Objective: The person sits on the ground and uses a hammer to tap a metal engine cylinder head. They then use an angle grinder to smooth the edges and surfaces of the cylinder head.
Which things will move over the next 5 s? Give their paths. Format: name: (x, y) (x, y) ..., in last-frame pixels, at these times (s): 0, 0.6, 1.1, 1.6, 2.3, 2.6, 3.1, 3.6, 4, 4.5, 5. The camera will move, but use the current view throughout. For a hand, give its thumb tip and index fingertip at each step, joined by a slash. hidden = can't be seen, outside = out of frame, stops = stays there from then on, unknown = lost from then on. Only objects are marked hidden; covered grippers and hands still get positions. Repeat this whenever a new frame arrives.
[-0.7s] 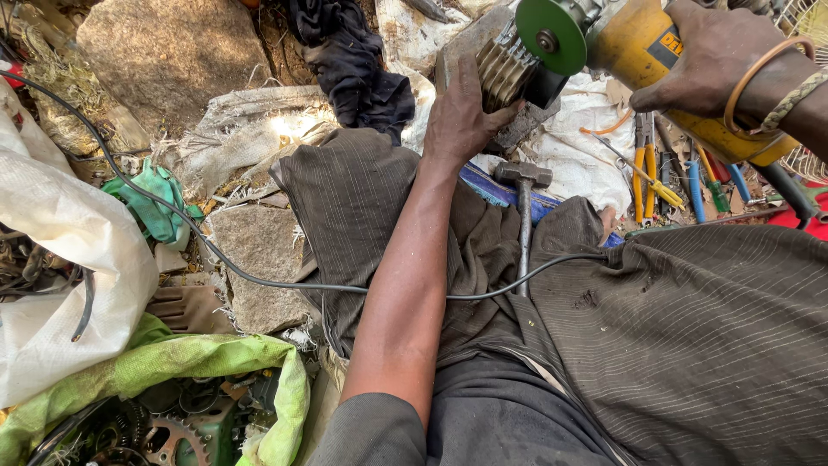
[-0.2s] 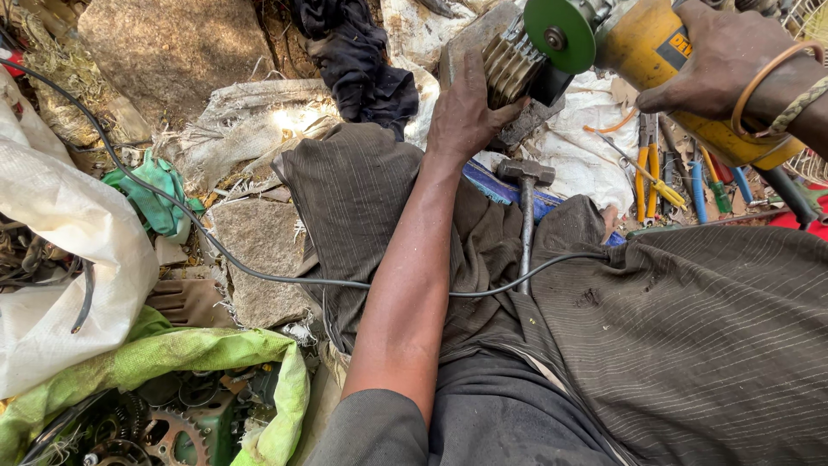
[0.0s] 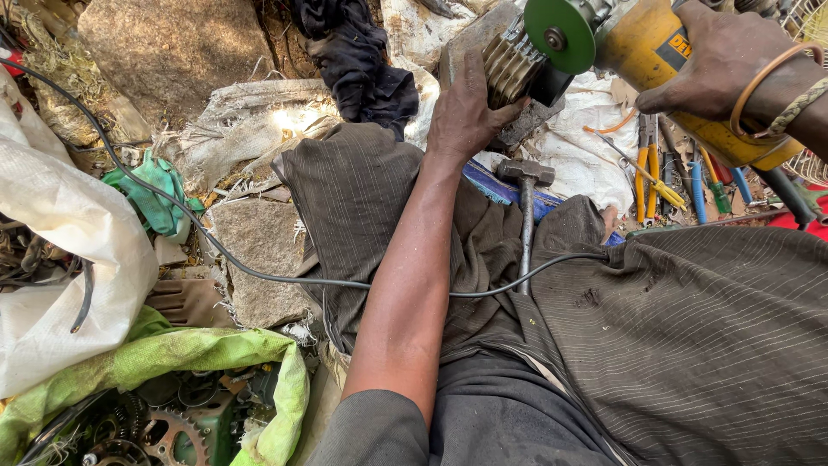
yellow angle grinder with green disc: (662, 54) (664, 53) (664, 56) (668, 56) (668, 59) (669, 60) (667, 60) (669, 59) (668, 62) (670, 61) (674, 68)
right hand: (644, 109)/(692, 12) (647, 111)/(695, 18) (647, 109)/(693, 25) (650, 112)/(696, 27) (650, 114)/(701, 22) (651, 115)/(699, 26) (653, 116)/(699, 28) (654, 115)/(700, 31) (650, 120)/(694, 35) (651, 116)/(701, 31) (654, 122)/(700, 31)

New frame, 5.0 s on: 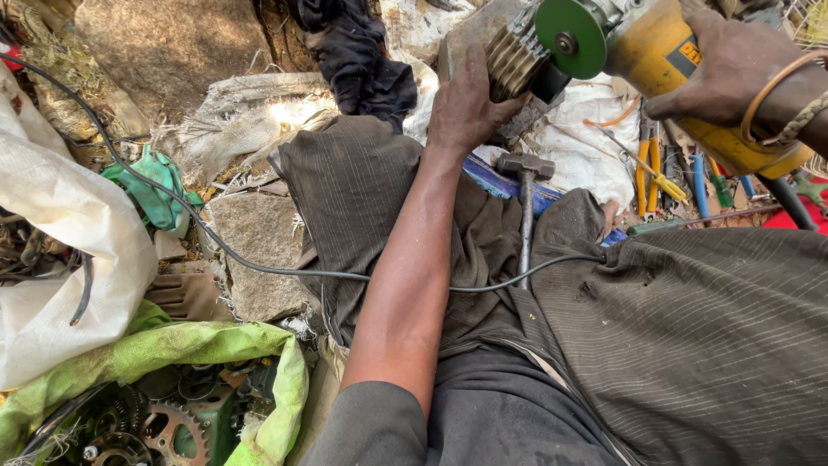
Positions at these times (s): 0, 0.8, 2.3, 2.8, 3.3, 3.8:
yellow angle grinder with green disc: (671, 61) (692, 75) (640, 80) (640, 83) (640, 77) (641, 84)
finned metal engine cylinder head: (520, 58) (501, 60) (511, 53) stops
left hand: (528, 100)/(473, 39) (503, 121)/(500, 71) (506, 57)/(498, 53) (508, 58)/(497, 58) (506, 60)/(497, 74) (507, 60)/(497, 76)
right hand: (651, 116)/(697, 23) (662, 121)/(706, 68) (620, 125)/(659, 85) (621, 126)/(660, 79) (620, 122)/(658, 73) (624, 129)/(670, 82)

